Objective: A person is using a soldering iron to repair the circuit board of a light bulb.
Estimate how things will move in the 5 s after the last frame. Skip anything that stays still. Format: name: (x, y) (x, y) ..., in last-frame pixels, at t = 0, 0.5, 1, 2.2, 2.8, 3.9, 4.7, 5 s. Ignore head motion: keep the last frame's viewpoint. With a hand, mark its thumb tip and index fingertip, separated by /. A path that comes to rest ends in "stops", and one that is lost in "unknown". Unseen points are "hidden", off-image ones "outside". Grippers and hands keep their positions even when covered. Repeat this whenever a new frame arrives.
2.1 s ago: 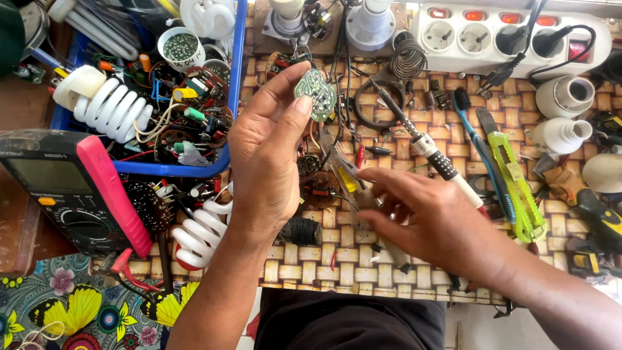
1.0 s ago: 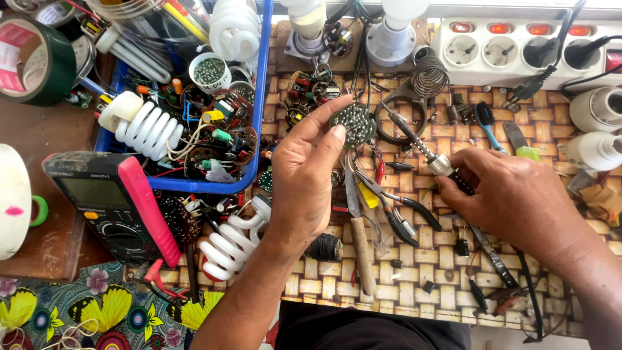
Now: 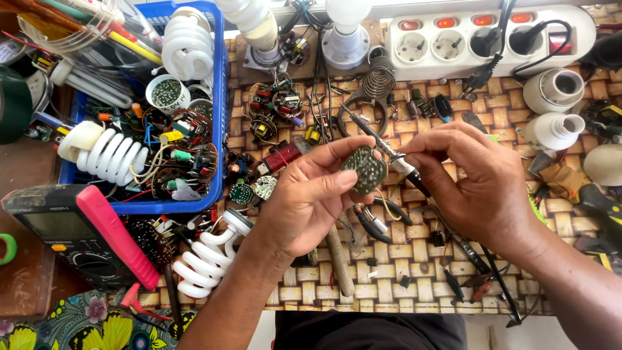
round green circuit board: (365, 170) (377, 189) (380, 182) (340, 152) (295, 136) (287, 171) (284, 181) (282, 183)
soldering iron: (403, 166) (403, 166) (403, 166) (403, 166) (416, 153) (410, 170) (409, 175) (405, 179)
left hand: (352, 176)/(368, 139) (377, 200)/(378, 191) (365, 199)/(361, 178) (326, 147)/(328, 143) (276, 125)/(279, 119) (282, 138)/(288, 144) (276, 146)/(289, 154) (274, 147)/(291, 158)
right hand: (410, 154)/(409, 147) (438, 156)/(450, 146) (396, 189)/(398, 178) (399, 155)/(413, 143) (416, 188)/(421, 156) (401, 180)/(414, 154) (401, 185)/(412, 158) (401, 192)/(405, 164)

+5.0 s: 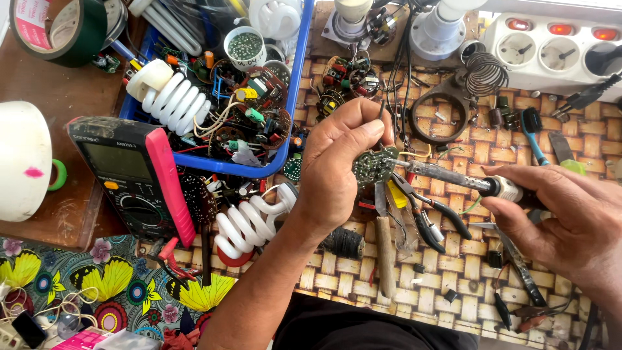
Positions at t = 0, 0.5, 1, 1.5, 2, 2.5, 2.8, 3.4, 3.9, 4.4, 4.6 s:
round green circuit board: (375, 165) (375, 168) (378, 170) (375, 158) (376, 159) (377, 158) (376, 159) (386, 159) (412, 166) (434, 163) (442, 164)
soldering iron: (502, 189) (505, 189) (504, 190) (499, 185) (500, 185) (500, 184) (499, 185) (503, 177) (461, 157) (497, 161) (500, 160)
left hand: (377, 125)/(391, 141) (380, 125)/(392, 140) (382, 129)/(394, 142) (384, 121)/(393, 133) (375, 118)/(389, 129) (379, 119)/(391, 129) (372, 111)/(381, 121) (384, 119)/(395, 119) (412, 128)/(428, 130) (412, 139)/(418, 107) (427, 139)/(445, 133)
right hand: (486, 201)/(496, 173) (483, 205)/(508, 175) (482, 212)/(506, 173) (475, 195)/(501, 169) (474, 193)/(502, 168) (475, 198)/(501, 173) (473, 194)/(499, 171) (468, 192)/(489, 163) (424, 179)/(430, 167) (453, 175)/(466, 158) (458, 175)/(467, 156)

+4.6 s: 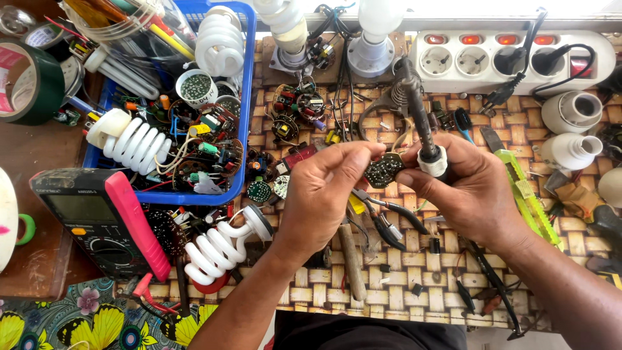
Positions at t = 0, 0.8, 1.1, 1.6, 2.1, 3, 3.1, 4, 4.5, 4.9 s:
round green circuit board: (383, 170) (388, 169) (395, 171) (411, 170) (411, 173) (418, 184) (414, 176) (402, 170) (398, 169) (395, 166)
soldering iron: (432, 159) (437, 158) (428, 166) (431, 164) (445, 161) (438, 162) (441, 162) (445, 163) (441, 162) (442, 157)
left hand: (359, 151)/(378, 143) (369, 161)/(380, 153) (380, 168)/(384, 156) (398, 190)/(401, 161) (404, 194)/(400, 163) (425, 208)/(415, 171) (417, 206)/(407, 165) (383, 171)/(395, 154) (378, 170)/(395, 151) (375, 170)/(390, 147)
right hand: (403, 177)/(407, 160) (408, 172)/(410, 159) (395, 202)/(402, 158) (422, 189)/(408, 181) (439, 178)/(413, 146) (443, 170)/(410, 165) (440, 169)/(414, 162) (420, 172)/(421, 164) (419, 172)/(414, 164) (421, 167)/(415, 158)

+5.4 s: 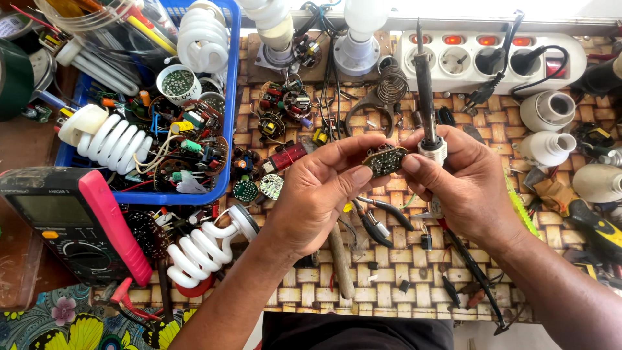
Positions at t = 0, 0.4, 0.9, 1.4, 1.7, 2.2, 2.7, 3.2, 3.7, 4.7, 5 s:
round green circuit board: (385, 160) (378, 155) (351, 139) (330, 130) (321, 127) (326, 133) (326, 131) (323, 130) (328, 131) stops
soldering iron: (432, 150) (433, 150) (430, 148) (439, 147) (437, 154) (435, 159) (432, 161) (426, 160) (431, 162) (437, 162) (439, 161)
left hand: (367, 170)/(382, 141) (365, 165)/(378, 135) (338, 147)/(343, 116) (316, 140)/(323, 110) (307, 138)/(313, 106) (315, 143)/(319, 109) (309, 140)/(319, 109) (305, 132)/(320, 109) (308, 135)/(323, 109) (311, 132)/(327, 110) (312, 132)/(328, 108)
right hand: (407, 161)/(404, 146) (413, 161)/(408, 144) (424, 165)/(428, 124) (430, 158)/(433, 127) (423, 161)/(430, 135) (423, 166)/(427, 140) (419, 172)/(421, 147) (415, 168)/(414, 147) (422, 175)/(423, 145) (427, 175)/(427, 148) (429, 172)/(428, 145)

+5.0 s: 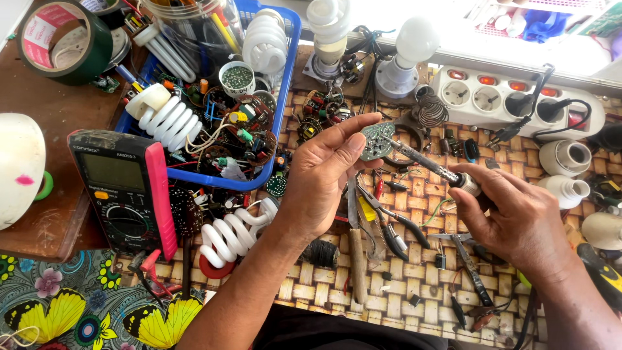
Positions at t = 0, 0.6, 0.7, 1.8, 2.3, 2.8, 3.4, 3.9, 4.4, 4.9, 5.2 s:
left hand: (361, 137)/(377, 119) (359, 135)/(377, 123) (363, 139)/(378, 123) (362, 143)/(374, 118) (359, 137)/(371, 118) (363, 145)/(377, 121) stops

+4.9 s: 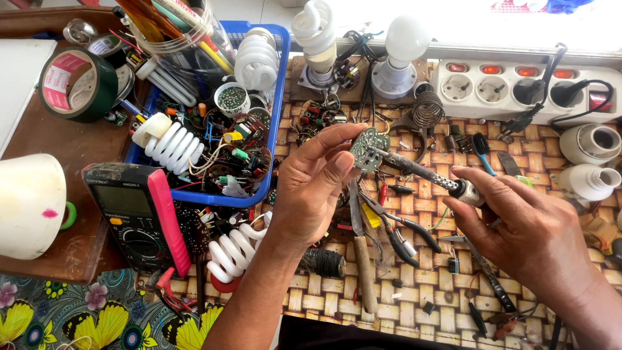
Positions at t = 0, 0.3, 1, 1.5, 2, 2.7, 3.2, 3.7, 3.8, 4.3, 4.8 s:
round green circuit board: (369, 150) (369, 151) (356, 157) (359, 150) (360, 147) (366, 155) (366, 159) stops
left hand: (350, 158)/(357, 130) (348, 157)/(358, 129) (336, 147)/(355, 136) (342, 154)/(360, 127) (344, 152)/(356, 123) (345, 152)/(363, 131) (346, 153)/(368, 139) (351, 152)/(371, 140) (350, 151)/(369, 138) stops

